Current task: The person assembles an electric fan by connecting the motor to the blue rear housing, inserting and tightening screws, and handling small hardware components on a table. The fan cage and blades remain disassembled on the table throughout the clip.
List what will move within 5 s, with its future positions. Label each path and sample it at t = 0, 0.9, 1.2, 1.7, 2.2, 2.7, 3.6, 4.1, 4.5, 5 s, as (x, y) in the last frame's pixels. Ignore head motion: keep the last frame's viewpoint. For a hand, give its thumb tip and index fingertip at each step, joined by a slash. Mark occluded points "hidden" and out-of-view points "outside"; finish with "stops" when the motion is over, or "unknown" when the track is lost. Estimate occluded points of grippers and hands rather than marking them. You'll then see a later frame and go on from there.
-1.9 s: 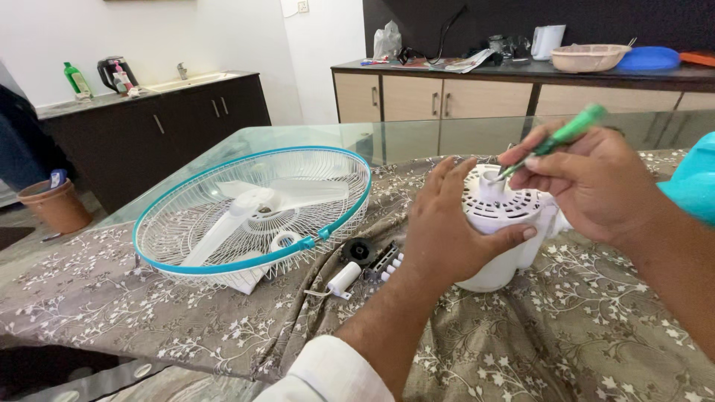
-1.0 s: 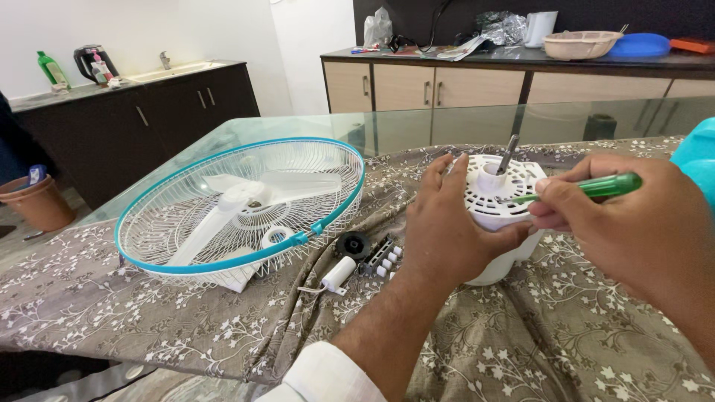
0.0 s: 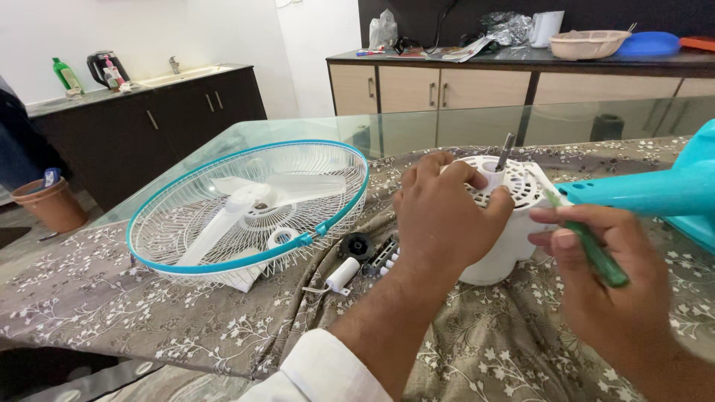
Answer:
green-handled screwdriver: (577, 230) (621, 259) (625, 260) (626, 263) (625, 264) (626, 268) (689, 261) (675, 270) (667, 260) (658, 248)
white fan motor housing: (500, 221) (506, 220) (492, 219) (492, 219) (492, 219) (492, 219) (492, 219) (499, 202) (505, 207) (513, 221)
blue fan stand with base: (674, 188) (674, 188) (674, 188) (674, 188) (674, 188) (674, 188) (674, 188) (674, 188) (674, 188) (687, 195)
left hand: (499, 194)/(479, 185) (488, 166)/(478, 173) (424, 202)/(416, 212) (455, 312)/(439, 295) (450, 305)/(439, 301) (418, 276)/(410, 279) (445, 245)/(509, 275) (427, 196)/(503, 209) (455, 176)/(486, 197) (499, 239)/(497, 230)
right hand: (557, 237)/(564, 215) (597, 259)/(599, 244) (592, 257)/(602, 243) (592, 260)/(605, 246) (592, 261)/(602, 251) (592, 261)/(604, 253) (672, 229)/(646, 243) (654, 240)/(642, 248) (652, 219)/(636, 234) (628, 222)/(626, 225)

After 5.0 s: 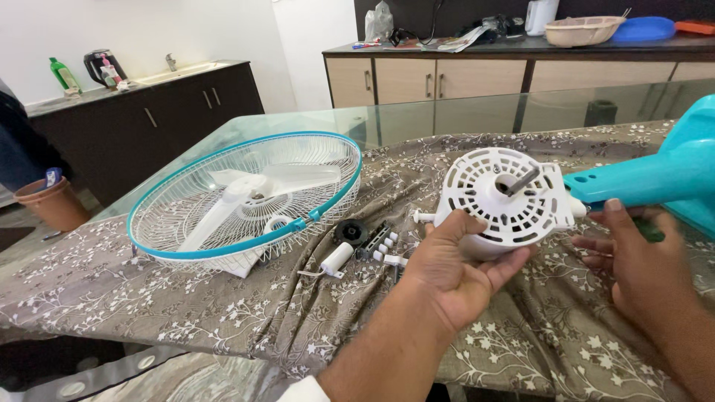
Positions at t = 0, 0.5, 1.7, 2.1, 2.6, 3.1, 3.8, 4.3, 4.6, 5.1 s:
green-handled screwdriver: (646, 229) (650, 238) (645, 221) (548, 209) (530, 183) (564, 174) (508, 213) (521, 213) (584, 236) (562, 279)
white fan motor housing: (499, 203) (481, 193) (488, 201) (485, 200) (485, 201) (488, 202) (483, 197) (484, 195) (490, 203) (489, 207)
left hand: (485, 222)/(486, 214) (462, 223)/(430, 177) (510, 272)/(443, 180) (510, 267)/(444, 181) (508, 268)/(452, 182) (508, 269)/(456, 182) (509, 261)/(455, 184) (516, 276)/(458, 186) (516, 278)/(475, 179) (510, 277)/(518, 285)
right hand: (615, 203)/(615, 207) (635, 204)/(613, 210) (623, 216)/(626, 215) (526, 214)/(531, 203) (509, 186)/(522, 186) (544, 165)/(537, 175) (487, 222)/(512, 212) (493, 222)/(510, 226) (538, 248)/(546, 259) (512, 295)/(511, 291)

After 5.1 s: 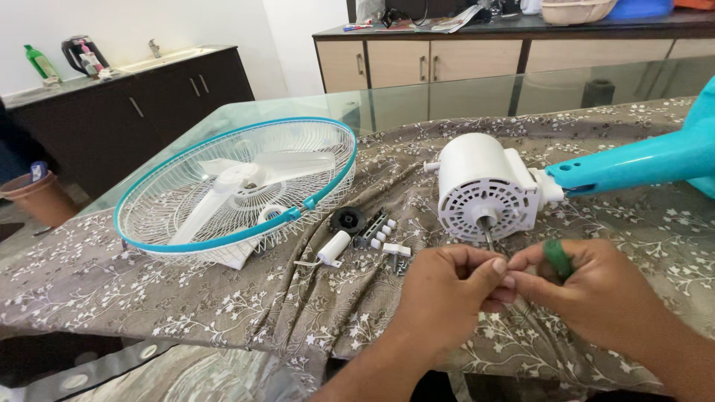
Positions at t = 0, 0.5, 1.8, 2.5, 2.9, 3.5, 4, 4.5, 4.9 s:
green-handled screwdriver: (557, 260) (607, 253) (615, 261) (633, 274) stops
white fan motor housing: (484, 188) (484, 188) (500, 168) (496, 187) (481, 185) (491, 185) (497, 173) (483, 155) (483, 176)
blue fan stand with base: (670, 156) (670, 156) (670, 156) outside (688, 126) (701, 154) (703, 160) (702, 152) (697, 161)
left hand: (505, 259)/(513, 267) (351, 272)/(347, 240) (516, 104)/(502, 109) (515, 105)/(500, 118) (488, 103)/(478, 114) (495, 107)/(450, 77) (521, 206)/(458, 132) (483, 194)/(448, 122) (462, 195)/(453, 140)
right hand: (506, 278)/(506, 274) (592, 248)/(599, 229) (597, 271)/(616, 248) (683, 226)/(713, 223) (665, 214)/(686, 215) (678, 196)/(690, 201) (707, 183)/(707, 193) stops

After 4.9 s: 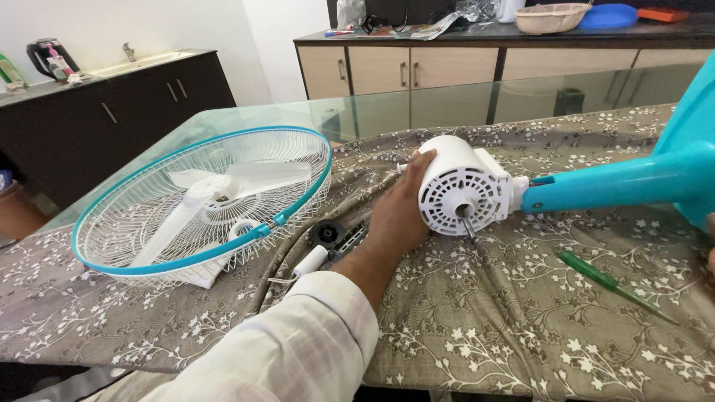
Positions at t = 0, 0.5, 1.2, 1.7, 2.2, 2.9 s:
blue fan stand with base: (668, 170) (654, 175) (581, 200) stops
left hand: (442, 206)/(431, 151) (416, 220)/(425, 160) (324, 282)/(325, 272) (342, 288)/(344, 279) (331, 274)/(336, 267) (397, 282)/(396, 268)
right hand: (679, 189)/(680, 199) (675, 186)/(676, 195) (499, 265)/(511, 265) (474, 304)/(482, 305) (478, 302)/(486, 302) (477, 299)/(485, 300)

